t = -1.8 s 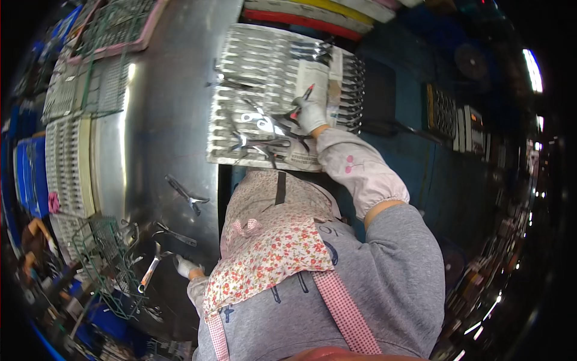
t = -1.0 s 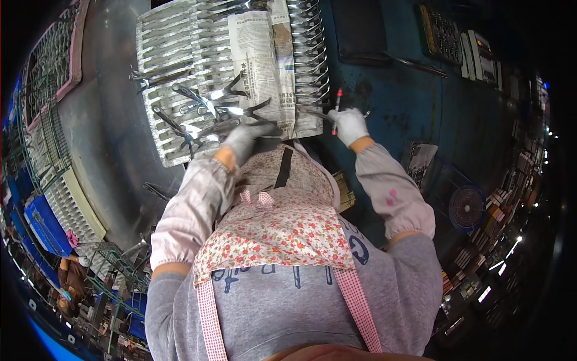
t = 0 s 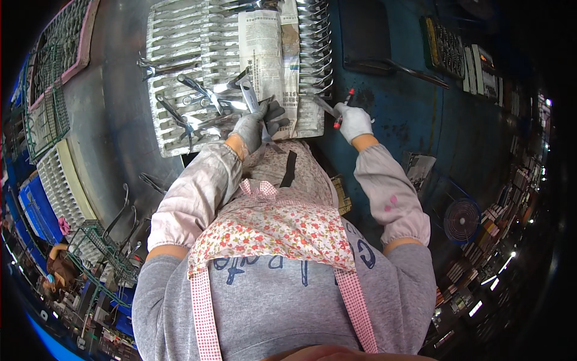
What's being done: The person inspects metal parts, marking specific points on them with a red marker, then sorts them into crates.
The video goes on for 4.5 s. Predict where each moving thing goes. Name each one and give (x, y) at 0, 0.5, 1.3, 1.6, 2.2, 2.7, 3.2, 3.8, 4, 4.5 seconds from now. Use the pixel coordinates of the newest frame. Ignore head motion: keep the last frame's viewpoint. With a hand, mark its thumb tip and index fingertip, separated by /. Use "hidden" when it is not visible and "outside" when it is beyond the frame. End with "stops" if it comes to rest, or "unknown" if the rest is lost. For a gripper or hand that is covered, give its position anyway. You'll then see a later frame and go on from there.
red marker: (343, 108) (309, 81) (313, 97) (301, 73) (301, 58) (207, 88) (147, 98) (135, 107) (147, 105) (138, 105)
bunch of forked metal handles: (254, 110) (237, 90) (276, 85) (231, 81) (190, 98) (134, 148) (114, 185) (126, 179) (130, 175) (133, 176)
forked metal handle: hidden hidden hidden hidden (271, 47) (169, 93) (138, 115) (129, 128) (133, 119) (145, 143)
left hand: (265, 102)/(277, 103) (246, 89)/(251, 88) (276, 90)/(285, 92) (232, 87)/(249, 86) (166, 112)/(209, 87) (113, 169)/(146, 127) (99, 201)/(115, 165) (131, 195)/(123, 185) (135, 192)/(127, 182) (136, 194)/(129, 184)
right hand: (338, 117)/(334, 112) (312, 92)/(305, 88) (309, 97)/(306, 85) (302, 78)/(303, 71) (283, 77)/(283, 53) (196, 123)/(188, 97) (144, 114)/(143, 113) (134, 121)/(132, 125) (143, 132)/(148, 114) (136, 126)/(127, 121)

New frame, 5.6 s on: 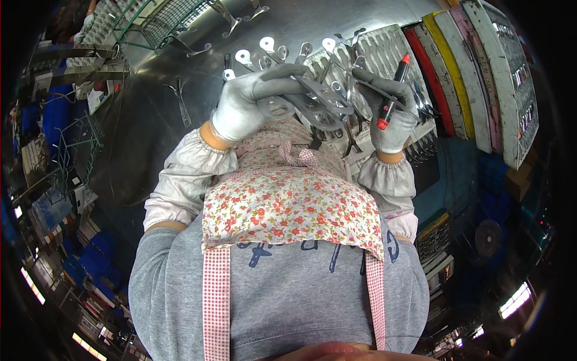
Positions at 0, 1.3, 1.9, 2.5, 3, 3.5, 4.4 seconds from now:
red marker: (393, 91) (422, 87) (354, 43) (297, 32) (285, 31) outside (403, 123)
bunch of forked metal handles: (288, 88) (327, 114) (329, 145) (308, 135) (303, 137) (283, 121) outside
forked metal handle: (365, 81) (408, 84) (348, 47) (291, 39) (270, 51) outside (388, 116)
left hand: (288, 109)/(302, 88) (326, 129)/(341, 117) (323, 148)/(342, 144) (297, 139)/(319, 134) (287, 137)/(314, 138) (272, 130)/(291, 118) outside
right hand: (373, 91)/(377, 81) (400, 93)/(409, 79) (361, 38)/(339, 39) (296, 31)/(283, 34) (267, 45)/(269, 50) outside/(317, 1) (390, 111)/(382, 117)

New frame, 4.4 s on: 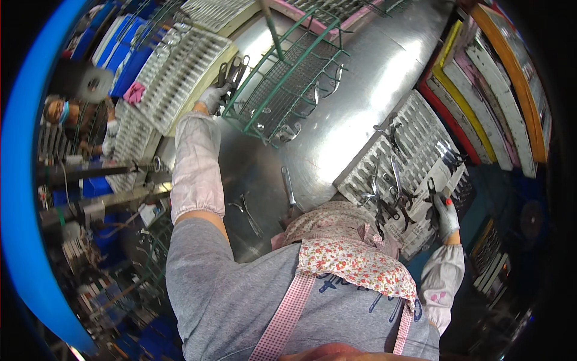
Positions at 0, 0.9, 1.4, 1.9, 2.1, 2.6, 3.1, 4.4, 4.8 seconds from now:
red marker: (446, 200) (357, 189) (238, 236) (308, 200) (385, 204) (435, 224) (435, 230) (449, 227) (433, 212)
bunch of forked metal handles: (231, 79) (259, 172) (222, 281) (237, 259) (292, 240) (399, 170) hidden hidden hidden
forked metal handle: (435, 199) (346, 193) (229, 241) hidden hidden hidden hidden hidden hidden
bunch of forked metal handles: hidden hidden hidden hidden hidden hidden (410, 229) (419, 205) (425, 201)
left hand: (229, 83)/(231, 90) (266, 176)/(272, 178) (227, 277)/(229, 273) (236, 249)/(244, 249) (288, 223)/(290, 223) (403, 170)/(402, 176) (426, 221)/(422, 224) (427, 213)/(420, 211) (429, 205)/(426, 205)
right hand: (436, 195)/(430, 200) (344, 193)/(341, 185) (234, 243)/(230, 238) (306, 205)/(301, 197) (378, 201)/(380, 191) (423, 235)/(424, 227) (432, 235)/(431, 230) (444, 228)/(444, 222) (433, 213)/(436, 205)

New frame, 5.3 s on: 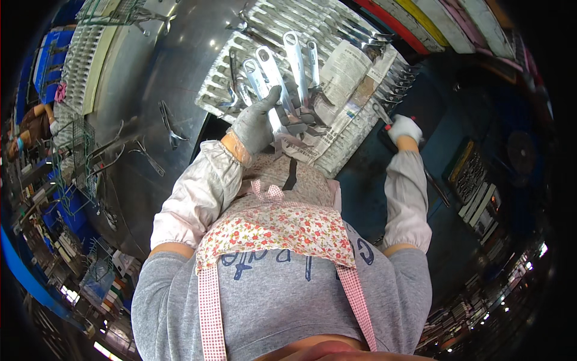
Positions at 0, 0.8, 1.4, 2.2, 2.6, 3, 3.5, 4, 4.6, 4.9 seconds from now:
red marker: (399, 124) (264, 92) (227, 68) (206, 111) (197, 112) (200, 111) (183, 123) (177, 145) (162, 138) (154, 144)
bunch of forked metal handles: (279, 88) (175, 116) (152, 129) (151, 174) (146, 178) (155, 184) (154, 185) (155, 182) (136, 187) (139, 186)
forked metal handle: (384, 116) (239, 79) (207, 89) (195, 133) (191, 127) (196, 123) (181, 150) (166, 161) (157, 154) (153, 158)
left hand: (274, 88)/(297, 91) (139, 115)/(187, 92) (146, 138)/(142, 121) (158, 187)/(153, 165) (152, 194)/(151, 167) (165, 186)/(159, 174) (164, 188)/(154, 183) (161, 189)/(152, 183) (148, 192)/(136, 181) (145, 192)/(138, 180)
right hand: (388, 124)/(392, 119) (244, 108)/(253, 86) (214, 80)/(213, 79) (201, 140)/(190, 124) (192, 131)/(186, 121) (197, 128)/(188, 123) (193, 150)/(177, 156) (184, 164)/(166, 171) (163, 157)/(153, 152) (155, 160)/(147, 153)

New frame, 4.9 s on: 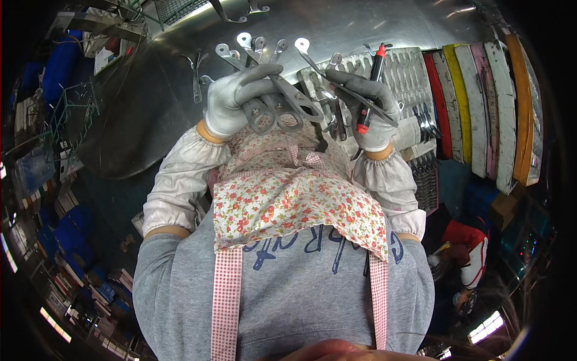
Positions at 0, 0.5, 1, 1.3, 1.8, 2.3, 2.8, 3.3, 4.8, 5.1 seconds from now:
red marker: (371, 88) (367, 85) (331, 91) (290, 126) (256, 62) (293, 58) (317, 97) (327, 107) (396, 132) (383, 98)
bunch of forked metal handles: (270, 88) (265, 84) (257, 43) (278, 54) (313, 93) (308, 91) (322, 62) (326, 61) (365, 117) (348, 92)
forked metal handle: (347, 90) (344, 87) (299, 112) (264, 159) (274, 156) (285, 161) (292, 163) (293, 159) (397, 123) hidden
left hand: (273, 99)/(275, 84) (271, 100)/(274, 82) (269, 44)/(277, 47) (292, 66)/(300, 65) (303, 80)/(310, 77) (311, 81)/(315, 84) (321, 83)/(326, 82) (324, 82)/(328, 79) (359, 134)/(377, 137) (343, 104)/(363, 101)
right hand: (346, 93)/(349, 84) (354, 90)/(344, 82) (299, 116)/(297, 104) (279, 156)/(272, 149) (264, 82)/(244, 75) (270, 69)/(264, 45) (291, 95)/(294, 82) (311, 123)/(300, 109) (385, 128)/(395, 123) (369, 97)/(378, 87)

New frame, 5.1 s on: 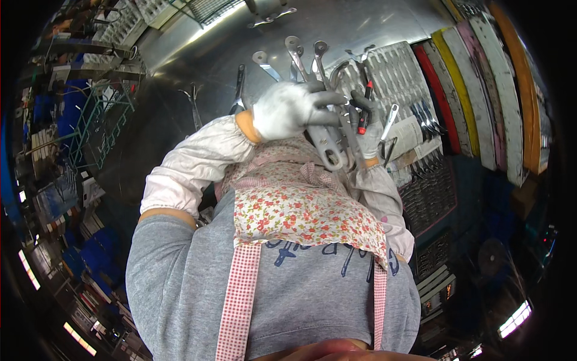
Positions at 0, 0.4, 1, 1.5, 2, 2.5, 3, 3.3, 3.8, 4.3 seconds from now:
red marker: (365, 107) (320, 70) (277, 28) (242, 8) (237, 24) (228, 22) (406, 123) (419, 111) (425, 106) (432, 106)
bunch of forked metal handles: (316, 113) (251, 69) (232, 53) (206, 1) outside hidden hidden hidden hidden hidden
bunch of forked metal handles: hidden hidden hidden hidden hidden hidden hidden hidden (392, 122) (394, 110)
green wire hanging rack: (212, 11) (212, 11) (212, 11) outside outside outside outside stops
left hand: (314, 125)/(331, 119) (269, 78)/(272, 68) (235, 53)/(239, 58) outside/(212, 7) outside outside (231, 73)/(222, 71) (377, 106)/(372, 107) (402, 109)/(405, 120) (400, 108)/(399, 111)
right hand: (350, 108)/(357, 97) (306, 75)/(308, 64) (263, 38)/(263, 22) (233, 23)/(238, 4) (232, 38)/(233, 21) (230, 38)/(224, 17) (395, 123)/(400, 118) (411, 116)/(410, 112) (418, 114)/(416, 112) (423, 115)/(423, 113)

